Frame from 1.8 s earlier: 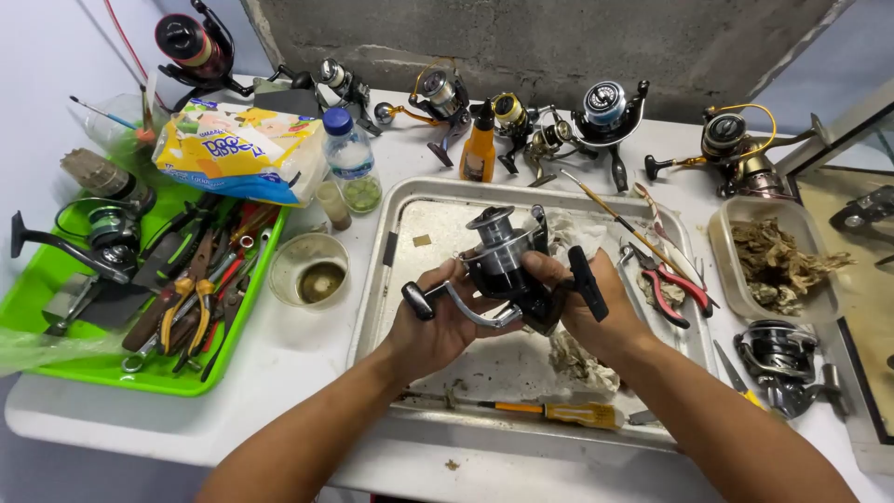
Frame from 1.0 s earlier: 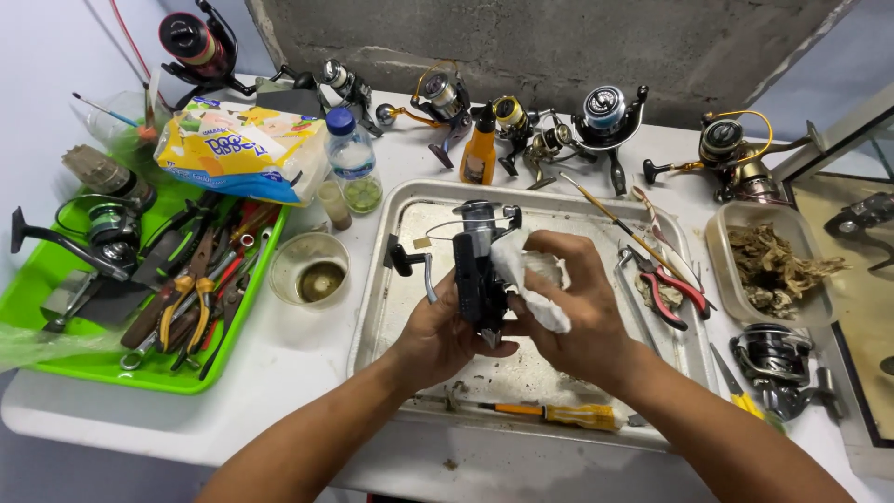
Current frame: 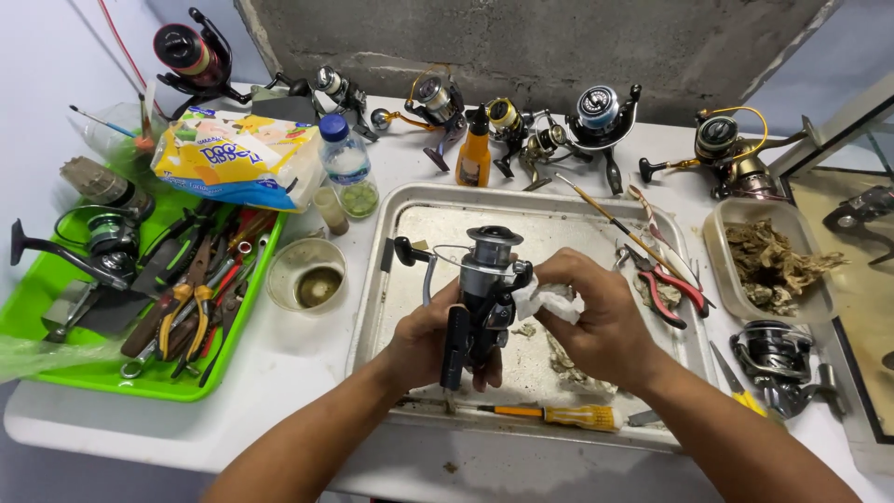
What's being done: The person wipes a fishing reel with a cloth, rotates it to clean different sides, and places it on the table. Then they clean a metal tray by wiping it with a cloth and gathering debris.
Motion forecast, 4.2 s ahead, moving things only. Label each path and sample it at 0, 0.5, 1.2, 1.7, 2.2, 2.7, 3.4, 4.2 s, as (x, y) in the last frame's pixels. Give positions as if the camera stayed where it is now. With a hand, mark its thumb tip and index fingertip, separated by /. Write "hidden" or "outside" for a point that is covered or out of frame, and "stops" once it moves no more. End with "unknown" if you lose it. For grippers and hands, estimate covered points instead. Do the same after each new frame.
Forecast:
black and silver spinning reel: (485, 291) (488, 302) (501, 331) (494, 330) (502, 307) (495, 300) (497, 314) (488, 314)
white wiping cloth: (548, 300) (538, 299) (565, 267) (545, 329) (572, 295) (546, 291) (619, 297) (562, 298)
left hand: (456, 309)/(502, 294) (458, 322)/(501, 299) (464, 337)/(522, 293) (477, 344)/(515, 289) (486, 338)/(499, 272) (483, 332)/(490, 265) (474, 340)/(500, 268) (459, 338)/(511, 273)
right hand: (526, 303)/(522, 280) (521, 309)/(512, 284) (578, 279)/(561, 289) (510, 351)/(524, 340) (542, 334)/(557, 281) (534, 305)/(541, 278) (607, 310)/(601, 290) (570, 313)/(564, 301)

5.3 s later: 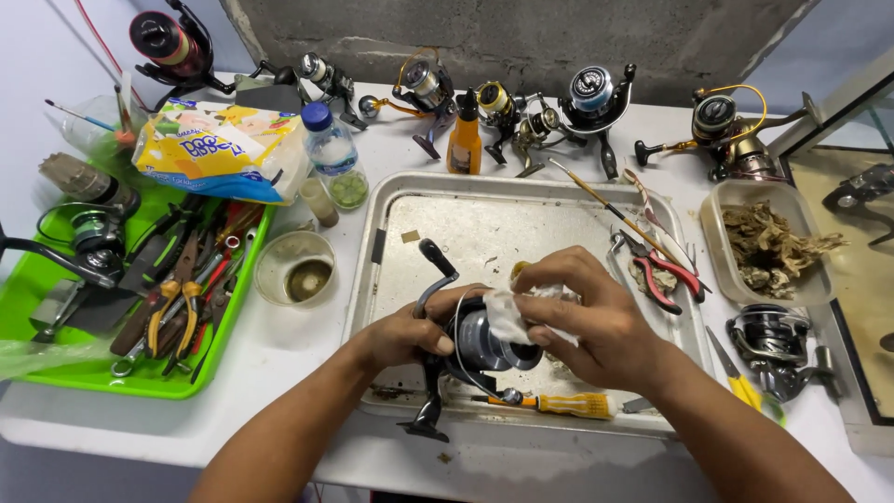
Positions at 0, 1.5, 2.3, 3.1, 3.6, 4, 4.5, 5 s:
black and silver spinning reel: (479, 338) (494, 299) (483, 319) (486, 315) (474, 258) (446, 250) (433, 247) (417, 239)
white wiping cloth: (517, 312) (513, 336) (491, 331) (495, 292) (451, 269) (437, 291) (433, 295) (430, 284)
left hand: (442, 348)/(509, 304) (497, 333)/(485, 260) (493, 350)/(491, 280) (499, 331)/(502, 285) (444, 258)/(462, 257) (409, 248)/(462, 245) (418, 246)/(424, 258) (398, 250)/(402, 247)
right hand: (526, 332)/(505, 308) (503, 356)/(521, 323) (515, 318)/(499, 297) (498, 290)/(479, 273) (460, 301)/(447, 279) (456, 327)/(430, 308) (453, 339)/(430, 323) (455, 319)/(430, 297)

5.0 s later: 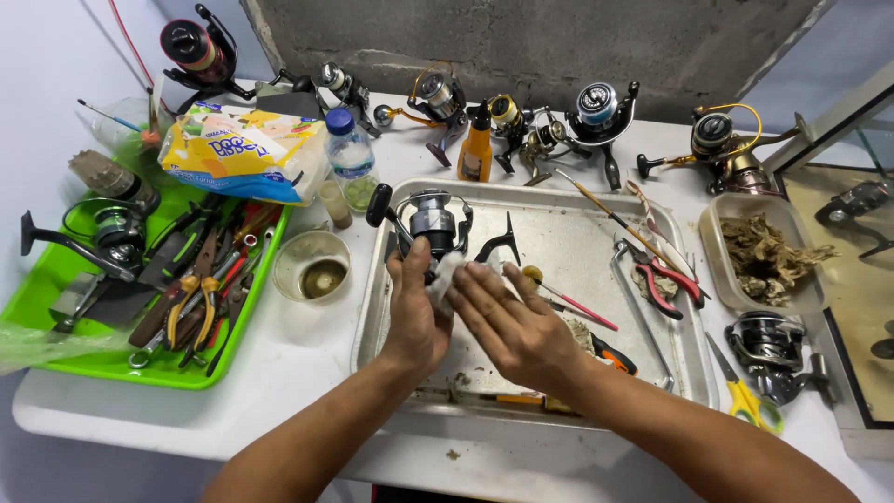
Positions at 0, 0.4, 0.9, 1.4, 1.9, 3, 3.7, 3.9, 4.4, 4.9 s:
black and silver spinning reel: (434, 238) (444, 243) (472, 255) (455, 249) (428, 239) (449, 245) (423, 242) (407, 234) (428, 236) (435, 248)
white wiping cloth: (447, 279) (473, 265) (526, 260) (579, 255) (483, 286) (500, 252) (473, 264) (450, 289) (472, 289) (465, 295)
left hand: (418, 246)/(419, 246) (450, 247)/(424, 237) (475, 266)/(454, 248) (424, 243)/(443, 229) (411, 237)/(409, 225) (417, 248)/(457, 223) (434, 262)/(418, 239) (426, 259)/(404, 237) (386, 250)/(421, 211) (404, 255)/(464, 241)
right hand: (469, 313)/(446, 292) (481, 286)/(472, 275) (505, 288)/(535, 293) (589, 201)/(575, 249) (506, 273)/(509, 226) (503, 238)/(531, 234) (460, 263)/(481, 282) (438, 300)/(456, 306) (474, 294)/(475, 283) (468, 301)/(477, 296)

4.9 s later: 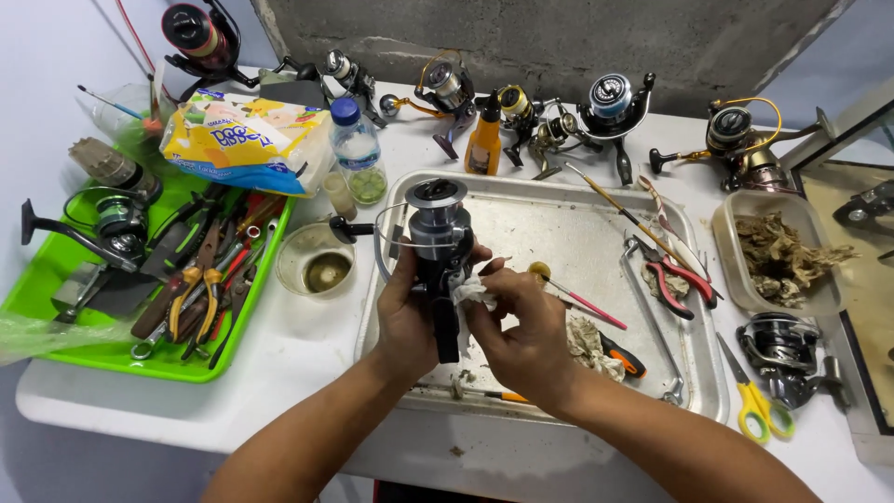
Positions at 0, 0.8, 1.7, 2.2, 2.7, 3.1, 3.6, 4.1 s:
black and silver spinning reel: (440, 245) (410, 314) (426, 316) (433, 310) (450, 306) (420, 263) (445, 245) (519, 259)
white wiping cloth: (471, 293) (470, 319) (471, 353) (447, 371) (455, 363) (477, 375) stops
left hand: (407, 251)/(470, 238) (465, 288)/(467, 280) (452, 300)/(465, 286) (417, 283)/(456, 273) (413, 276)/(443, 277) (392, 253)/(416, 234) (393, 238)/(417, 218) (434, 232)/(445, 231)
right hand: (473, 300)/(483, 295) (476, 316)/(475, 323) (479, 302)/(460, 327) (464, 324)/(463, 359) (463, 357)/(440, 363) (488, 359)/(509, 386) (485, 347)/(479, 278) (593, 259)/(583, 307)

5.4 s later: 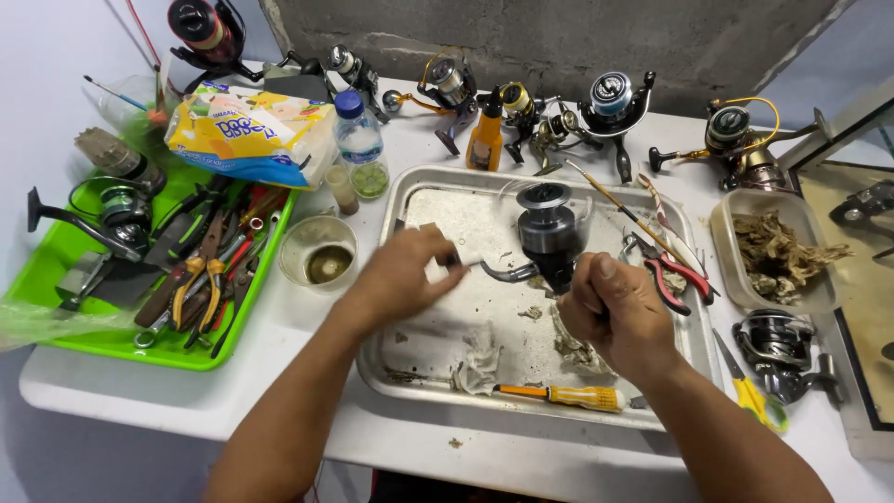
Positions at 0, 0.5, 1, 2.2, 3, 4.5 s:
black and silver spinning reel: (550, 240) (545, 249) (550, 236) (583, 247) (583, 242) (553, 252)
left hand: (466, 271)/(452, 267) (459, 251)/(455, 252) (495, 318)/(500, 315) (425, 226)/(426, 214) (425, 262)/(450, 214) (468, 264)/(471, 282)
right hand: (606, 256)/(595, 309) (608, 264)/(600, 319) (601, 269)/(593, 319) (673, 296)/(650, 342) (664, 278)/(642, 335) (612, 301)/(606, 341)

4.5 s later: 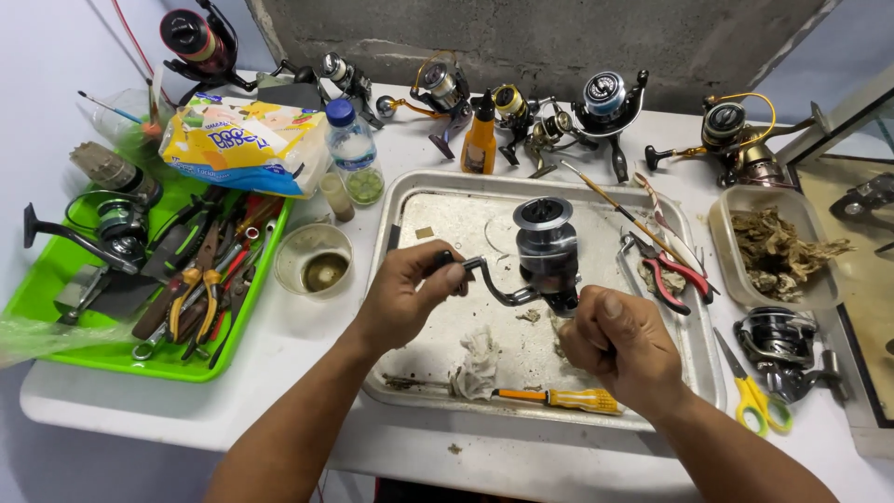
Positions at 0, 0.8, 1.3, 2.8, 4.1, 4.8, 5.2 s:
black and silver spinning reel: (548, 256) (533, 246) (517, 264) (395, 83) (394, 112) (389, 119) (389, 119)
left hand: (462, 269)/(466, 287) (474, 298)/(486, 311) (455, 257)/(458, 289) (345, 129)/(349, 105) (352, 128)/(356, 98) (335, 134)/(322, 145) (5, 225)/outside
right hand: (608, 304)/(603, 345) (582, 280)/(573, 325) (536, 311)/(517, 321) (384, 141)/(381, 139) (409, 166)/(413, 167) (435, 229)/(429, 185) (600, 287)/(599, 249)

